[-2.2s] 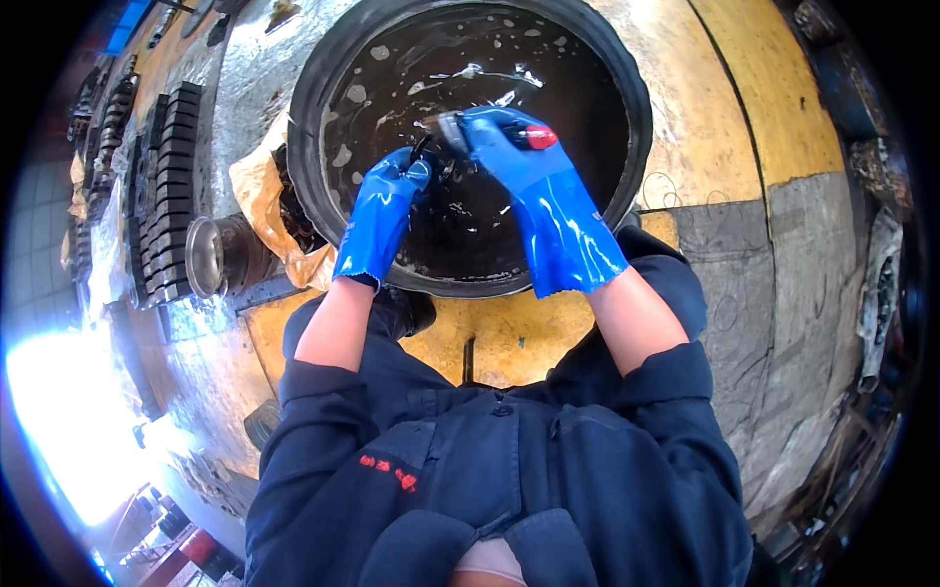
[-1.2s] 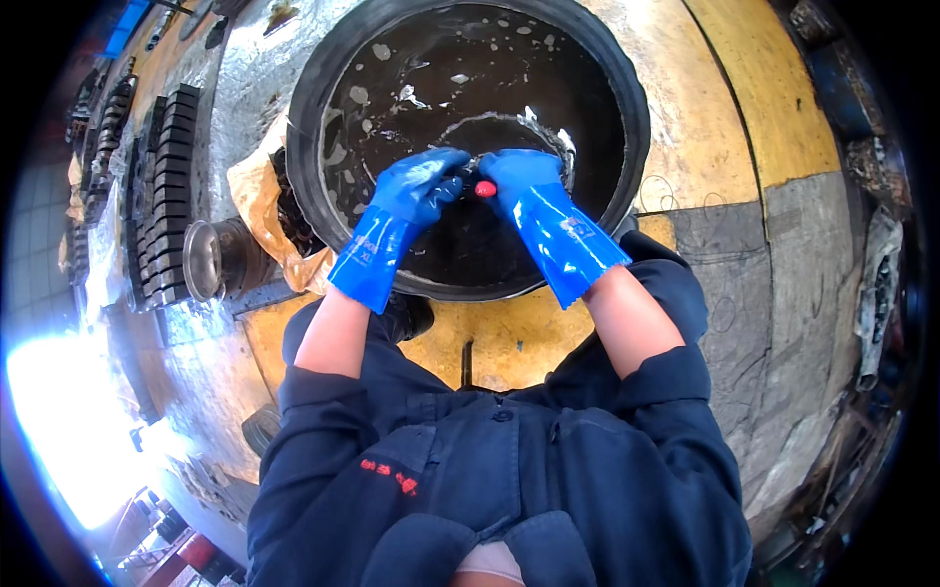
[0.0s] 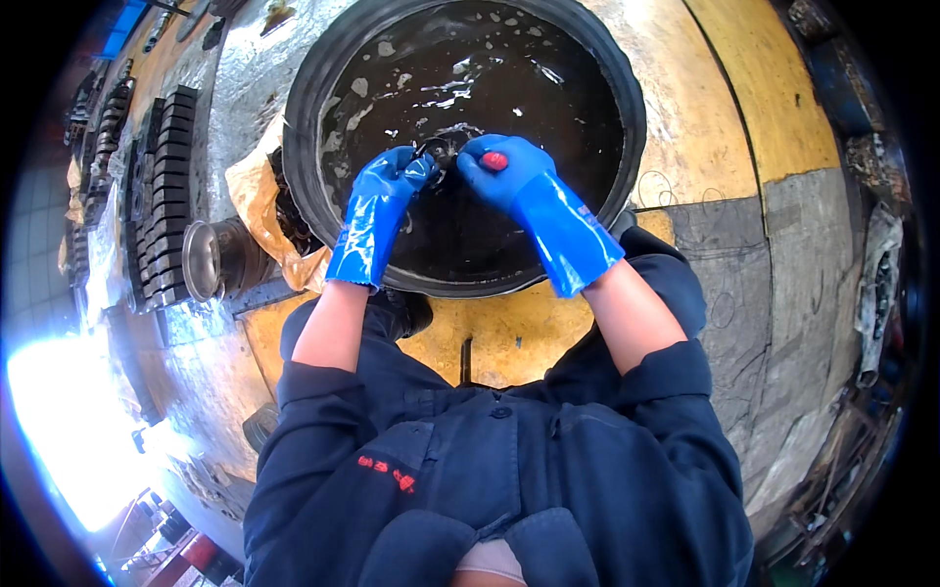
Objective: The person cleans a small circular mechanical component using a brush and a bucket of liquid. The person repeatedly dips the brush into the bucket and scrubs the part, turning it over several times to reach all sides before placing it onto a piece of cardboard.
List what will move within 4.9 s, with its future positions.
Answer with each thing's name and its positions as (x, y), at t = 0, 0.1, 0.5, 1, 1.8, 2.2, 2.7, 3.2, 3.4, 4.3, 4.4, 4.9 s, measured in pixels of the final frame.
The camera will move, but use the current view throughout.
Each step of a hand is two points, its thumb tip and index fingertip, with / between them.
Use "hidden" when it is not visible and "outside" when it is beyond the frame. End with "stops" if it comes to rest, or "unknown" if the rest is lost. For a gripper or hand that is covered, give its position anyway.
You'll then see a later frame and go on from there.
paintbrush with red-tipped black handle: (476, 154) (476, 162) (486, 166) (503, 155) (510, 136) (510, 134) (522, 147) (529, 138) (532, 134) (551, 117) (546, 116) (555, 118)
black metal ring: (438, 153) (432, 156) (445, 149) (423, 162) (425, 161) (438, 158) (426, 130) (243, 176) hidden hidden hidden hidden
left hand: (429, 162)/(427, 161) (429, 164)/(426, 160) (433, 161)/(434, 151) (417, 157)/(421, 161) (412, 156)/(423, 159) (435, 163)/(427, 145) (413, 137)/(421, 127) (236, 178)/(236, 171) (241, 195)/(236, 189) (444, 209)/(435, 180) (442, 214)/(438, 191) (459, 209)/(464, 189)
right hand: (457, 163)/(463, 162) (457, 165)/(461, 171) (471, 148)/(462, 162) (489, 155)/(502, 161) (489, 128)/(492, 127) (518, 109)/(515, 116) (526, 124)/(525, 137) (523, 117)/(524, 119) (525, 116)/(524, 121) (536, 114)/(532, 123) (534, 111)/(528, 122) (543, 103)/(539, 119)

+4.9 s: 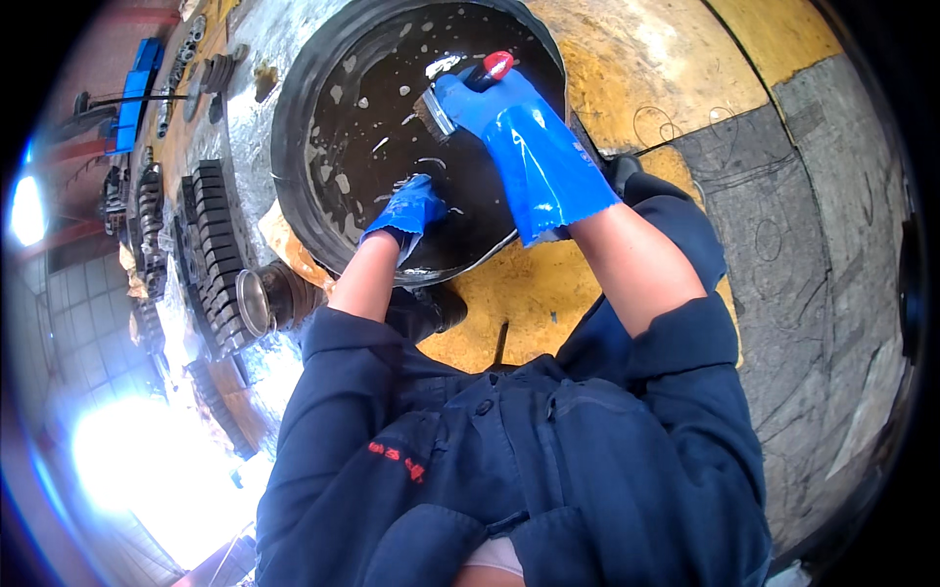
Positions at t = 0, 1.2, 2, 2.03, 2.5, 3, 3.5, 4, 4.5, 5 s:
paintbrush with red-tipped black handle: (458, 94) (425, 127) (400, 168) (406, 162) (409, 159) (433, 156) (424, 148) (426, 158) (429, 185) (399, 150)
black metal ring: hidden (380, 191) (382, 185) (383, 187) (379, 183) (371, 182) (381, 172) (358, 162) (415, 179) (381, 184)
left hand: (442, 206)/(444, 186) (371, 198)/(378, 185) (381, 195)/(386, 183) (381, 196)/(386, 184) (378, 189)/(382, 178) (364, 187)/(372, 178) (379, 180)/(373, 165) (354, 173)/(364, 159) (413, 200)/(413, 169) (368, 185)/(383, 176)
right hand: (434, 88)/(448, 101) (399, 138)/(412, 142) (386, 175)/(399, 166) (389, 173)/(403, 165) (390, 166)/(409, 165) (413, 164)/(430, 157) (402, 155)/(415, 158) (394, 160)/(412, 163) (439, 178)/(442, 172) (382, 159)/(382, 151)

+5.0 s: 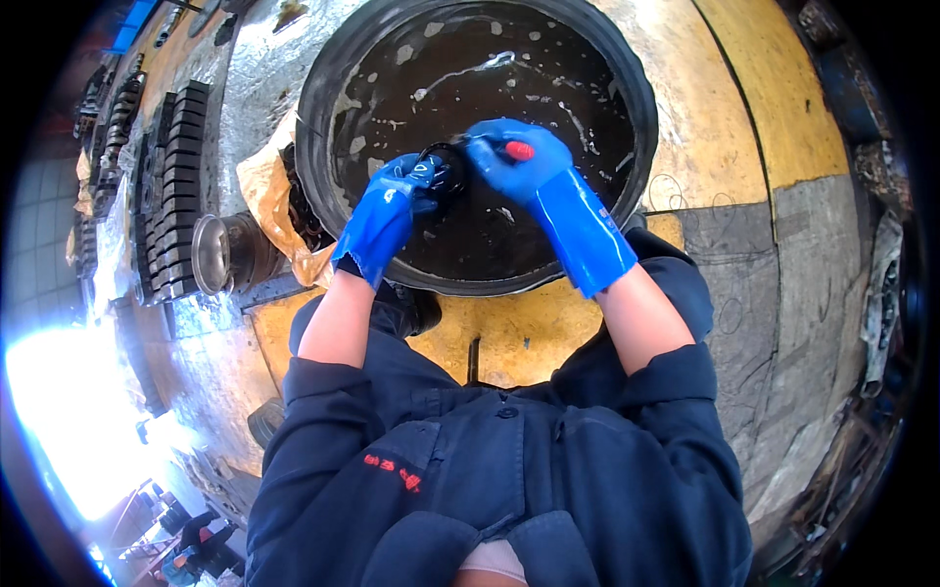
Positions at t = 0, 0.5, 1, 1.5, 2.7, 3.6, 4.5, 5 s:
paintbrush with red-tipped black handle: (488, 145) (488, 150) (492, 171) (473, 171) (499, 160) (503, 165) (482, 165) (492, 155)
black metal ring: (442, 169) (439, 162) (438, 149) (432, 152) (443, 152) (466, 153) (434, 161) (443, 176)
left hand: (431, 165)/(442, 161) (430, 157)/(436, 157) (431, 152)/(431, 146) (431, 151)/(439, 151) (441, 155)/(441, 149) (455, 165)/(457, 151) (426, 153)/(432, 155) (427, 168)/(436, 168)
right hand: (469, 147)/(465, 138) (470, 149)/(466, 141) (492, 150)/(487, 164) (452, 175)/(459, 170) (485, 149)/(485, 159) (482, 154)/(478, 161) (463, 168)/(471, 163) (482, 156)/(484, 150)

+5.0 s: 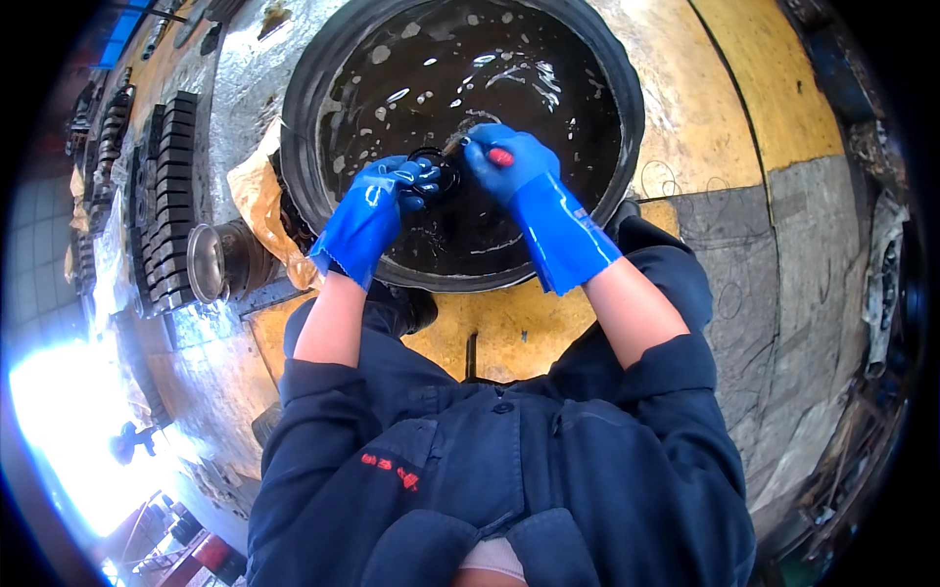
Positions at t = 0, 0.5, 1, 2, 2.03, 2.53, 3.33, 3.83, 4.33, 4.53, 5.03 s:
paintbrush with red-tipped black handle: (479, 148) (483, 157) (470, 180) (485, 145) (497, 145) (492, 138) (482, 163) (480, 168) (495, 130) (484, 135) (461, 166)
black metal ring: (430, 172) (447, 151) (436, 169) (417, 151) (418, 152) (432, 152) (419, 133) (453, 164) (423, 161) (419, 154) (427, 153)
left hand: (414, 164)/(424, 164) (418, 151)/(426, 150) (424, 162)/(444, 160) (402, 153)/(419, 152) (405, 154)/(419, 153) (428, 162)/(429, 160) (407, 144)/(417, 134) (444, 168)/(446, 143) (413, 155)/(418, 156) (425, 157)/(424, 154) (428, 155)/(427, 156)
right hand: (469, 150)/(471, 144) (465, 160)/(473, 167) (458, 180)/(466, 170) (473, 146)/(473, 136) (479, 144)/(480, 135) (474, 131)/(470, 133) (484, 133)/(469, 149) (479, 182)/(484, 170) (483, 117)/(480, 123) (471, 124)/(468, 131) (451, 164)/(456, 156)

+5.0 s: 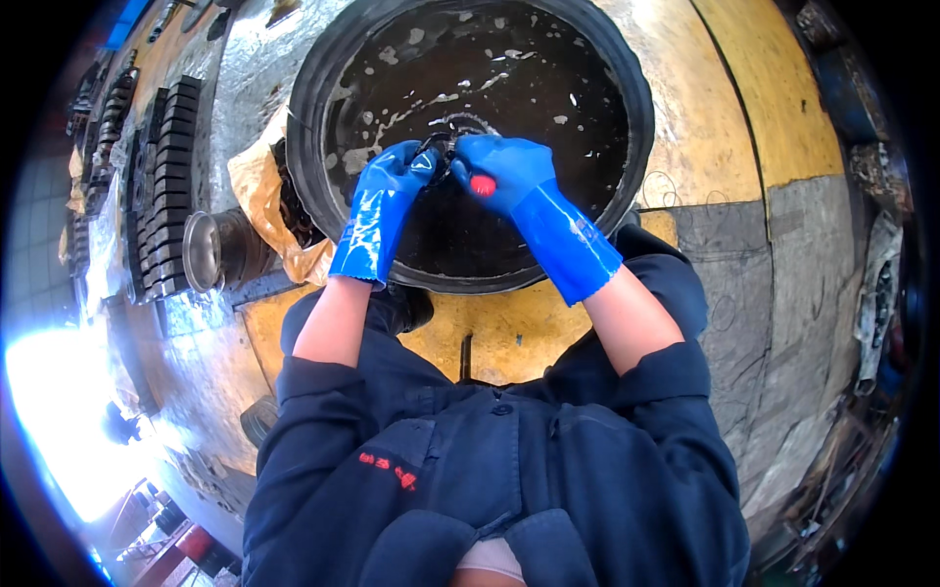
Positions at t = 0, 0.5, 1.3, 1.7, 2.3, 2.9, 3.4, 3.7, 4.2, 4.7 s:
paintbrush with red-tipped black handle: (468, 167) (489, 165) (488, 155) (501, 149) (567, 222) (570, 201) (563, 207) (562, 212) (536, 224) (530, 220)
black metal ring: (435, 153) (452, 149) (416, 153) (421, 153) (392, 154) (437, 147) (448, 161) (296, 133) (243, 182) hidden
left hand: (435, 155)/(433, 155) (440, 158)/(441, 152) (396, 157)/(413, 151) (396, 159)/(416, 152) (394, 152)/(408, 157) (442, 168)/(439, 152) (446, 159)/(445, 156) (298, 134)/(300, 123) (247, 173)/(241, 172) (389, 158)/(384, 126)
right hand: (459, 165)/(464, 158) (471, 154)/(467, 164) (468, 151)/(465, 154) (482, 147)/(482, 136) (540, 208)/(540, 199) (547, 201)/(551, 195) (539, 208)/(541, 200) (534, 209)/(539, 197) (523, 218)/(528, 210) (518, 216)/(532, 212)

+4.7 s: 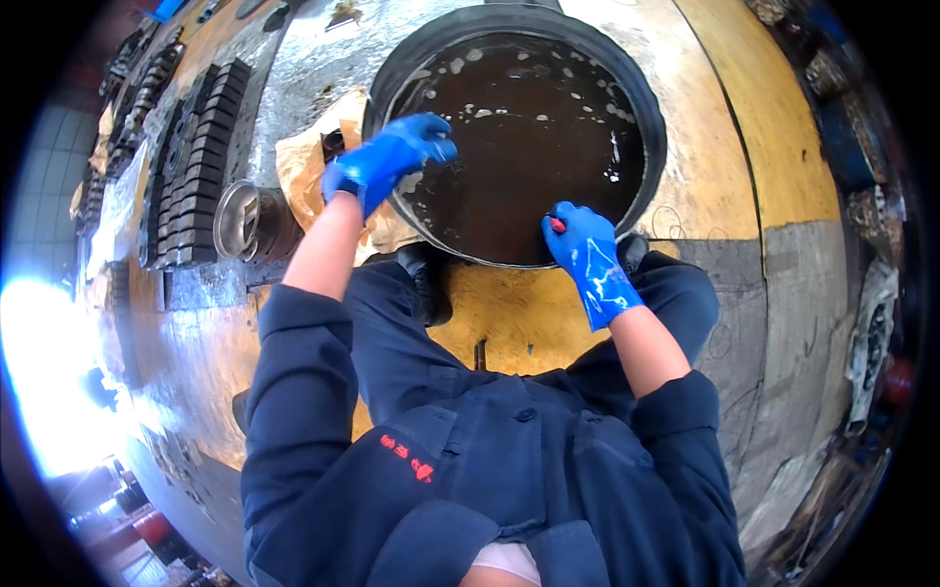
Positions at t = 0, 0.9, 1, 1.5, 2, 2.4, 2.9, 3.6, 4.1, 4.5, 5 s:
paintbrush with red-tipped black handle: (555, 225) (540, 222) (529, 217) (519, 211) (518, 213) (525, 202) (543, 163) (494, 189) (501, 171) (519, 157) (486, 180)
black metal ring: hidden hidden hidden hidden hidden hidden (448, 178) (489, 161) (471, 165) (480, 169) (460, 166)
left hand: (445, 152)/(439, 128) (489, 215)/(505, 190) (495, 214)/(504, 198) (449, 211)/(449, 200) (465, 201)/(466, 198) (459, 225)/(461, 212) (463, 176)/(467, 175) (481, 167)/(490, 163) (470, 170)/(475, 165) (479, 174)/(476, 167) (469, 167)/(476, 160)
right hand: (545, 219)/(556, 218) (531, 219)/(542, 214) (534, 220)/(542, 218) (521, 222)/(527, 211) (522, 223)/(528, 213) (520, 214)/(528, 206) (530, 174)/(537, 175) (485, 182)/(478, 167) (488, 167)/(488, 157) (508, 153)/(509, 162) (482, 170)/(475, 160)

